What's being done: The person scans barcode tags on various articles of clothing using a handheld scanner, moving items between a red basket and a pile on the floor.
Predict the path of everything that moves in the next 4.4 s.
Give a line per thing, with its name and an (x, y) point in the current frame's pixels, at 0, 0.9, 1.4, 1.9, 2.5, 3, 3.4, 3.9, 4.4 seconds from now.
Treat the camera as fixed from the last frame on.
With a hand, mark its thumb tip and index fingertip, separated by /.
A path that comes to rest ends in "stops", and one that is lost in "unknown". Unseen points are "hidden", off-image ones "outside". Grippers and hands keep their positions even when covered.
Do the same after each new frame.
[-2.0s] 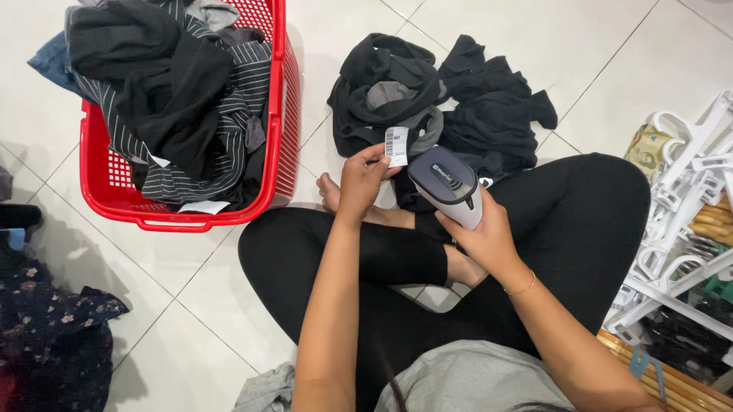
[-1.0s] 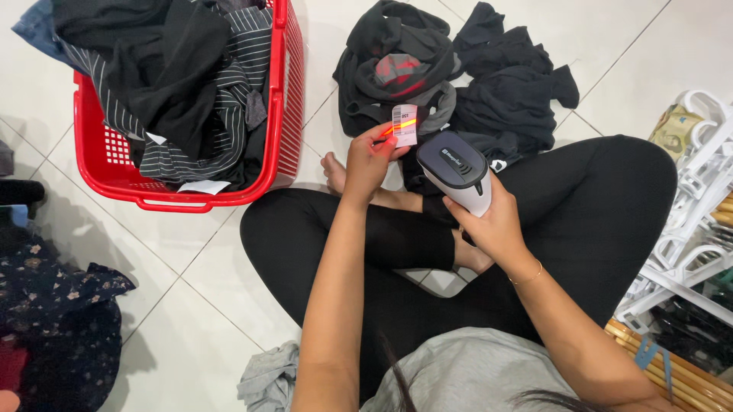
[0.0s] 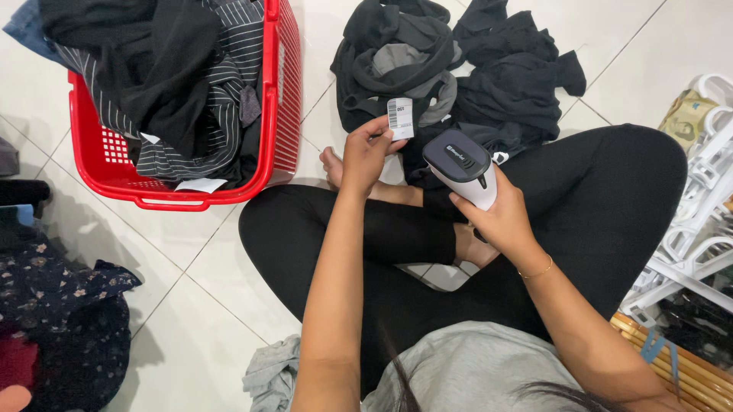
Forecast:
white handheld barcode scanner: (463, 168) (501, 154) (499, 156) (493, 153) (492, 155) (492, 162) (492, 157) stops
charcoal long-sleeve top: (384, 46) (371, 54) (370, 43) (367, 23) outside (192, 49) (130, 39) (118, 44) (118, 46)
left hand: (392, 137)/(394, 122) (310, 106)/(315, 106) (354, 90)/(315, 50) (329, 17)/outside outside (164, 39)/outside (303, 93)/(272, 16) (202, 19)/outside (143, 18)/outside
right hand: (449, 204)/(470, 175) (483, 178)/(491, 168) (482, 183)/(484, 184) (477, 183)/(480, 182) (478, 185)/(480, 177) (476, 188)/(481, 189) stops

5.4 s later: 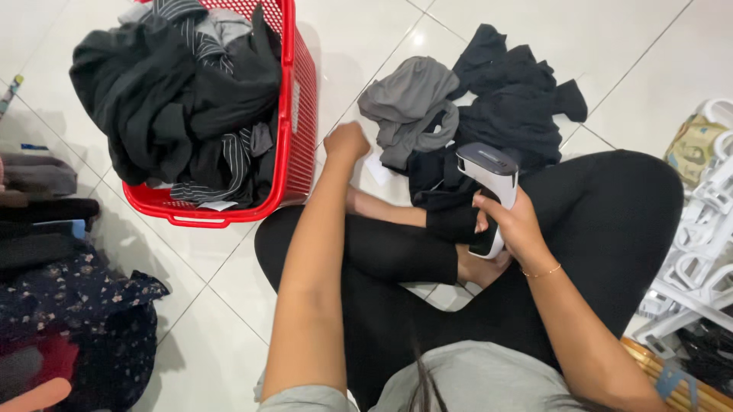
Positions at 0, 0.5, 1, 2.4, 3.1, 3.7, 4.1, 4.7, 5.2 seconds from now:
white handheld barcode scanner: (491, 177) (489, 176) (489, 177) (488, 176) (450, 182) (450, 185) (455, 186) (461, 185) (515, 170)
dark navy top: (433, 177) (433, 177) (433, 177) (411, 174) (403, 184) (401, 183) (404, 182) (410, 176) (417, 173)
left hand: (366, 147)/(363, 137) (408, 154)/(397, 145) (389, 170)/(389, 144) (375, 131)/(367, 100) (407, 173)/(411, 173) (405, 173)/(409, 175) (407, 172)/(412, 171) (399, 154)/(402, 157) (367, 137)/(366, 131)
right hand: (474, 203)/(479, 200) (474, 205)/(480, 197) (474, 205)/(481, 199) (474, 207)/(476, 205) (439, 216)/(462, 191) (443, 219)/(461, 192) (447, 222)/(466, 192) (452, 222)/(473, 192) (495, 202)/(508, 198)

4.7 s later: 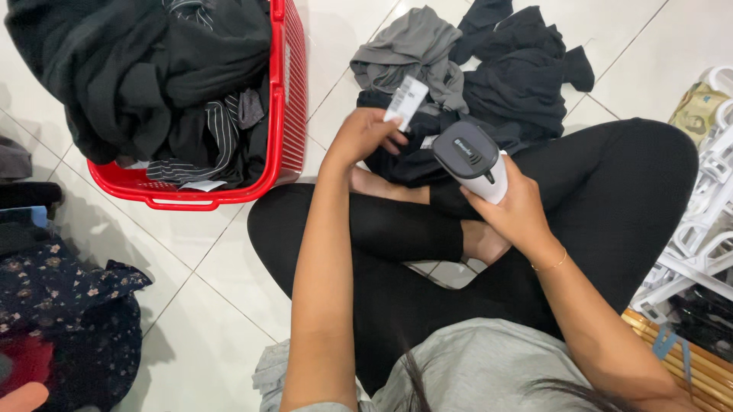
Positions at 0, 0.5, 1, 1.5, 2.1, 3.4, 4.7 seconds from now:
white handheld barcode scanner: (472, 160) (528, 143) (532, 148) (538, 143) (538, 144) (540, 145) (494, 155)
dark navy top: (415, 151) (423, 148) (437, 151) (411, 108) outside outside (213, 15)
black long-sleeve top: (514, 94) (514, 94) (514, 94) (514, 94) (514, 94) (514, 94) (482, 95)
left hand: (402, 127)/(405, 130) (368, 108)/(366, 102) (419, 177)/(399, 134) (366, 112)/(371, 96) outside (245, 29)/outside (421, 124)/(427, 98)
right hand: (462, 199)/(485, 167) (506, 177)/(519, 173) (514, 177)/(521, 170) (519, 173)/(526, 165) (519, 171)/(519, 160) (520, 174)/(522, 175) (483, 194)/(501, 173)

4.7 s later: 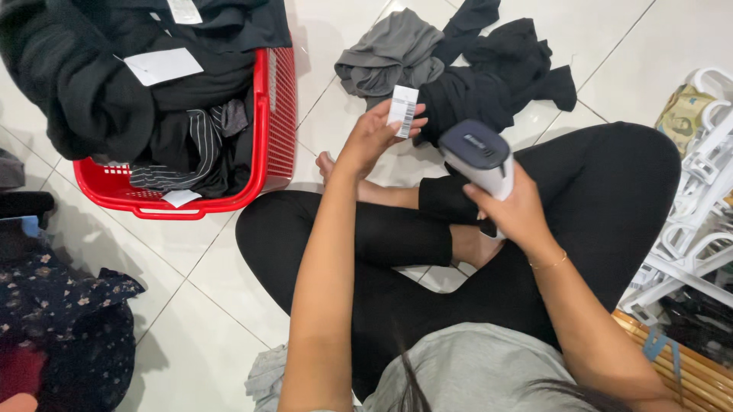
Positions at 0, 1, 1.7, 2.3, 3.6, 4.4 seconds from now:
white handheld barcode scanner: (479, 157) (457, 158) (460, 161) (541, 152) stops
black long-sleeve top: (464, 97) (463, 99) (467, 98) (462, 104) (381, 136) (409, 157)
left hand: (407, 126)/(412, 101) (405, 146)/(411, 103) (404, 143)/(410, 105) (387, 120)/(388, 109) (360, 149)/(359, 117) (451, 179)/(412, 154)
right hand: (469, 196)/(486, 175) (456, 198)/(471, 169) (459, 198)/(474, 169) (515, 183)/(525, 171) (522, 173)/(525, 157) (518, 174)/(523, 162)

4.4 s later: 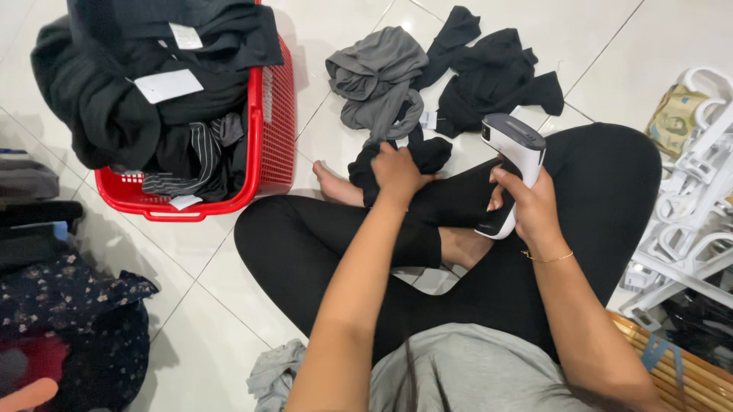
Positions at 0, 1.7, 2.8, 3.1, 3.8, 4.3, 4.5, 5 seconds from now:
black long-sleeve top: (395, 162) hidden (133, 119) (115, 107) (120, 136) (114, 139) stops

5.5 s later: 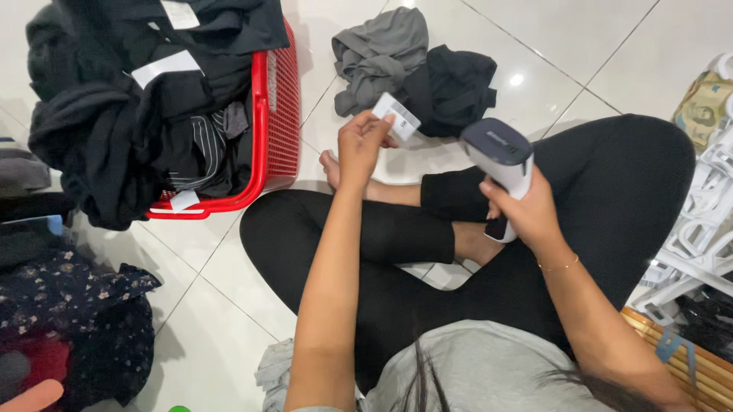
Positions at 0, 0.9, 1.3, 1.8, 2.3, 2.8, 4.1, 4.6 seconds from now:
white handheld barcode scanner: (500, 157) (454, 165) (462, 169) (466, 171) (510, 156) (528, 143) stops
black knit top: (450, 89) (450, 89) (450, 88) (455, 90) (447, 89) (455, 105) (156, 82) (154, 92)
left hand: (394, 122)/(391, 122) (404, 132)/(404, 119) (403, 131)/(406, 117) (401, 130)/(401, 117) (406, 139)/(403, 127) (456, 151)/(461, 101) (222, 139)/(171, 90) (380, 74)/(343, 51)
right hand: (483, 191)/(496, 180) (446, 204)/(468, 172) (454, 207)/(476, 179) (459, 207)/(481, 179) (496, 190)/(513, 175) (509, 175)/(511, 160) (508, 176)/(510, 166) (510, 175)/(513, 168)

